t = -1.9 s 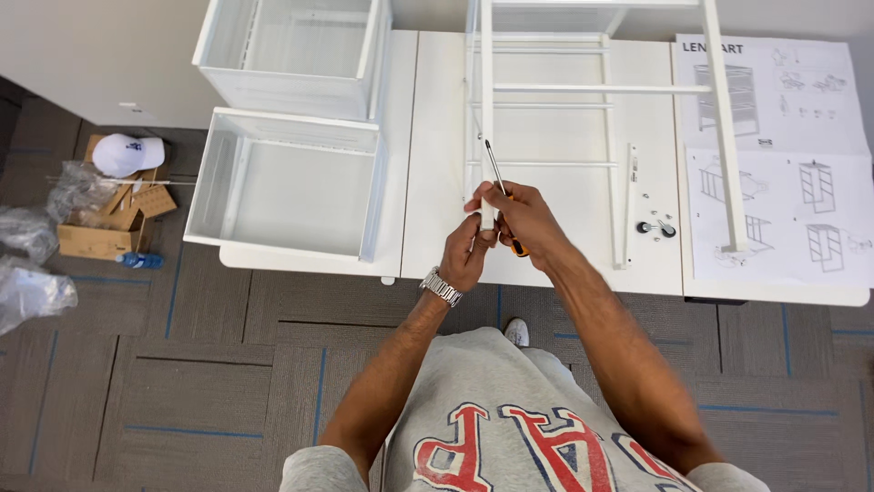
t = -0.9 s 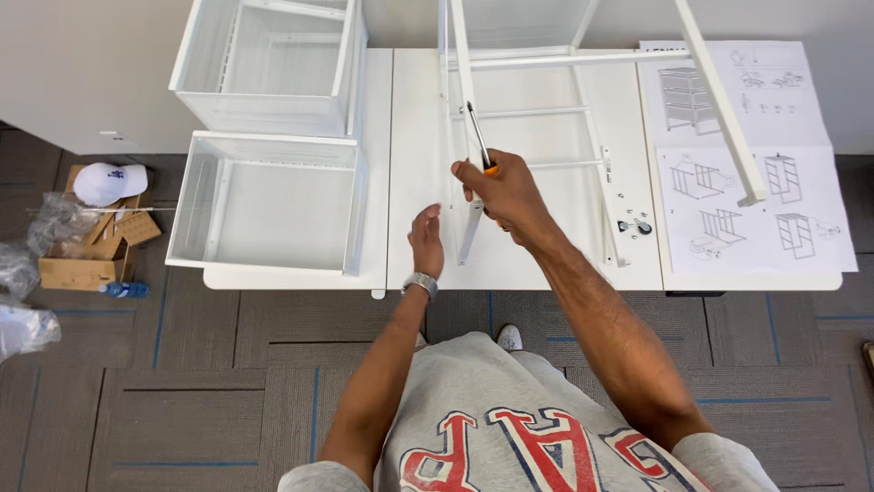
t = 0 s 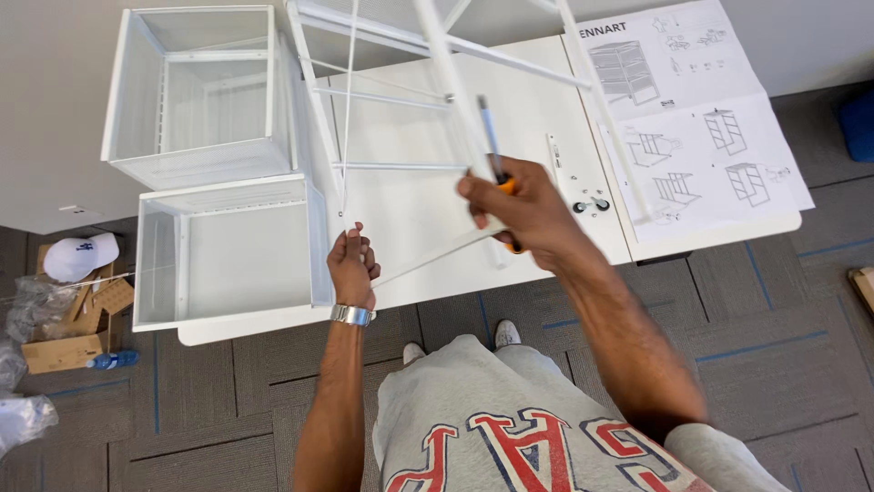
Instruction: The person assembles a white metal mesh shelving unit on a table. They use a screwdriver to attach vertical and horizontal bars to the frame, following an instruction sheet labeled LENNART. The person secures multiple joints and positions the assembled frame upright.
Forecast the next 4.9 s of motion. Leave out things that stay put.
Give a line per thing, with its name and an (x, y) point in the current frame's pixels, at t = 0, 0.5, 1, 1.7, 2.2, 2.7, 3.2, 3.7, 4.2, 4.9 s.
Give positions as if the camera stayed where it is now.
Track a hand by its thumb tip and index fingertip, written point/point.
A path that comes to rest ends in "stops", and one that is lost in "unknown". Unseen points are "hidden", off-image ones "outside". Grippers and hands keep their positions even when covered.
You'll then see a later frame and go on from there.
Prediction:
white metal shelving frame: (444, 89) (432, 105) (464, 103) (468, 101) (469, 99) (470, 98) (452, 89) (453, 86) (458, 88) (453, 94)
orange-handled screwdriver: (498, 171) (590, 184) (609, 200) (606, 197) (639, 172) (657, 99) (407, 103) (370, 109) (373, 120) (378, 131)
left hand: (351, 231)/(361, 225) (351, 216)/(363, 216) (370, 196)/(383, 208) (383, 184)/(387, 203) (384, 192)/(390, 181) (378, 184)/(386, 181) (388, 174)/(397, 173) (389, 176)/(398, 173) (398, 194)/(417, 201) (394, 193)/(403, 217)
right hand: (459, 185)/(473, 199) (566, 173)/(564, 187) (592, 180)/(584, 193) (587, 174)/(588, 195) (631, 180)/(623, 148) (655, 110)/(657, 88) (406, 100)/(408, 82) (358, 106)/(376, 94) (357, 135)/(359, 99) (362, 117)/(392, 114)

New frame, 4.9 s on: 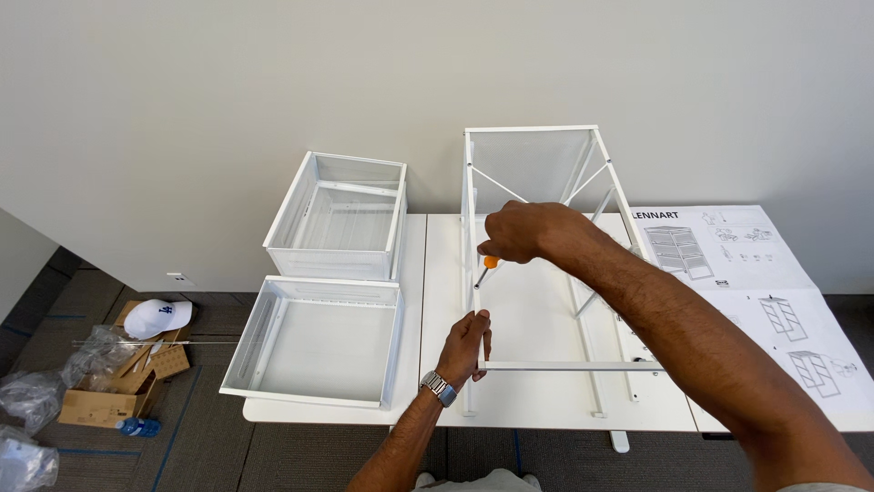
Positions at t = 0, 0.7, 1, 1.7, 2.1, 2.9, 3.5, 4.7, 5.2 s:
orange-handled screwdriver: (490, 260) (479, 270) (486, 264) (479, 269) (483, 273) (480, 268) (478, 279) (475, 268) (472, 275)
right hand: (483, 248)/(502, 250) (472, 263)/(496, 240) (498, 274)/(503, 241) (473, 264)/(495, 249) (486, 280)/(502, 256) (468, 260)/(488, 258) (478, 274)/(511, 255) (485, 264)/(489, 250) (481, 259)/(489, 253)

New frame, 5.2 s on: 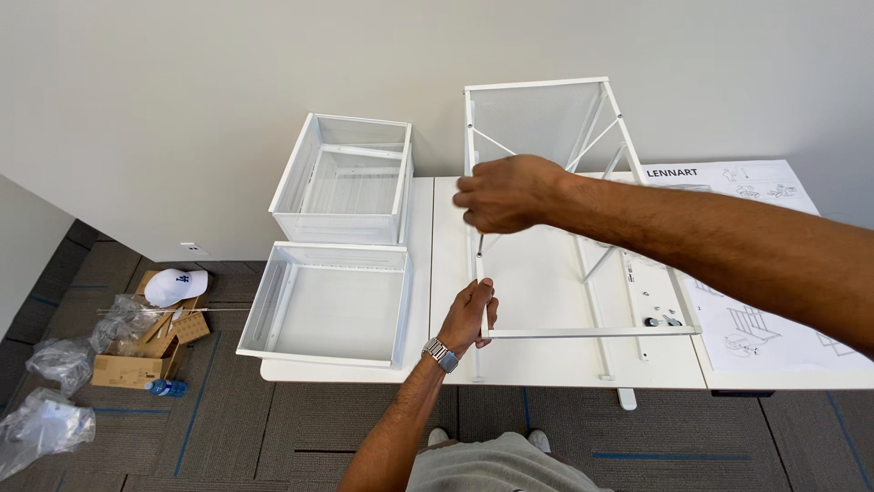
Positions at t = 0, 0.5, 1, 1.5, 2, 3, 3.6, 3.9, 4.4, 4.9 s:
right hand: (491, 218)/(500, 212) (482, 222)/(476, 218) (459, 213)/(486, 211) (479, 206)/(486, 200) (473, 205)/(495, 208) (482, 217)/(478, 205) (486, 226)/(469, 215) (476, 214)/(473, 205) (484, 225)/(473, 205) (486, 223)/(466, 209)

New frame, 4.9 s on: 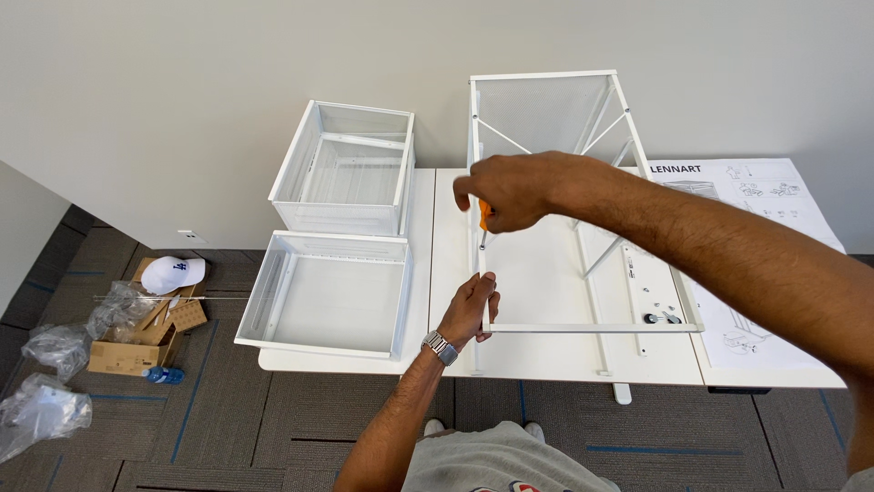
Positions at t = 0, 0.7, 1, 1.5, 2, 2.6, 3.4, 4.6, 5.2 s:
orange-handled screwdriver: (485, 213) (491, 220) (487, 229) (491, 221) (494, 219) (501, 214) (541, 169) (715, 306) (737, 278)
left hand: (491, 271)/(491, 293) (490, 271)/(489, 293) (490, 270)/(491, 293) (489, 270)/(489, 293) (490, 270)/(489, 292) (490, 271)/(489, 293) (489, 271)/(490, 292) (472, 277)/(475, 295) (465, 275)/(473, 294)
right hand: (491, 216)/(470, 201) (478, 201)/(495, 192) (471, 233)/(474, 206) (460, 205)/(495, 200) (471, 205)/(497, 193) (510, 222)/(496, 214) (551, 183)/(543, 165) (722, 305)/(725, 302) (767, 278)/(752, 289)

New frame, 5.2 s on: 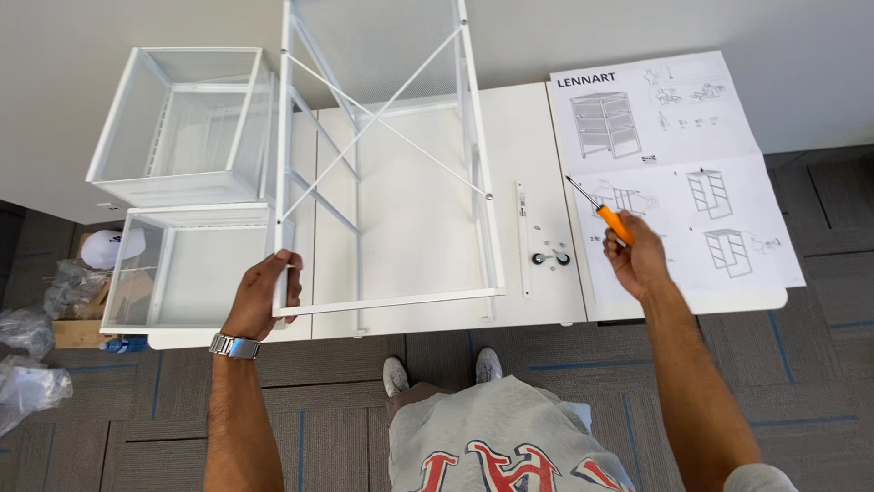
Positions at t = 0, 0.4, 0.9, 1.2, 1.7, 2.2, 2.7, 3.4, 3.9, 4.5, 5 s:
white metal shelving frame: (385, 153) (377, 152) (371, 152) (378, 152) (370, 153) (358, 159) (359, 160) (353, 164) (354, 163) stops
orange-handled screwdriver: (604, 212) (594, 160) (525, 132) (519, 140) (512, 138) (492, 170) (487, 157) (497, 168) (484, 164) (489, 160) (493, 151)
left hand: (280, 249)/(292, 267) (282, 241)/(290, 247) (473, 187)/(466, 186) (480, 171)/(474, 174) (497, 251)/(477, 243) (511, 295)/(482, 294) (513, 286)/(483, 294) (505, 290)/(482, 296) (504, 291)/(480, 299) (503, 291)/(478, 300) (510, 286)/(478, 299)
right hand: (633, 209)/(619, 223) (619, 144)/(612, 144) (525, 126)/(542, 98) (516, 133)/(531, 99) (507, 131)/(520, 95) (494, 175)/(519, 163) (461, 187)/(490, 155) (493, 138)/(512, 133) (468, 148)/(504, 153) (497, 173)/(479, 149) (490, 172)/(468, 151)

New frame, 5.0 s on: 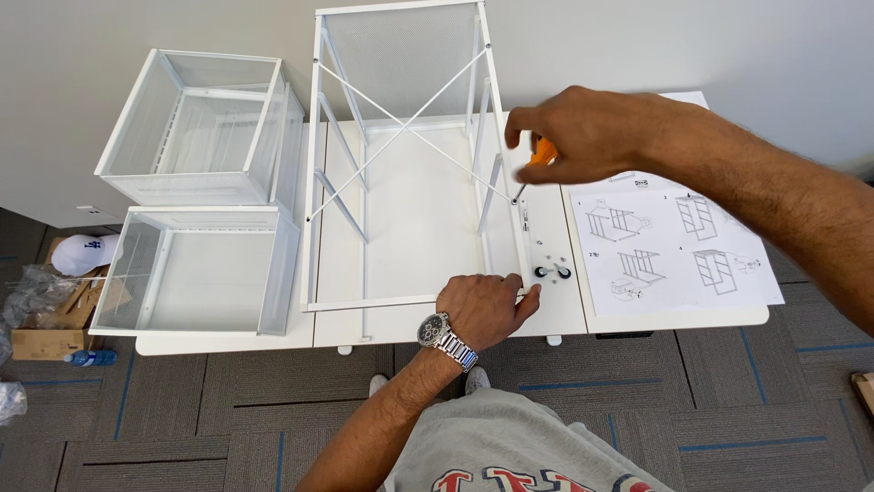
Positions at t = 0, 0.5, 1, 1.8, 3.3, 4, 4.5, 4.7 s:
right hand: (537, 175)/(513, 157) (554, 162)/(519, 156) (549, 166)/(515, 164) (525, 147)/(521, 146) (528, 163)/(517, 146) (506, 168)/(519, 142) (524, 170)/(508, 155) (517, 139)/(566, 129)

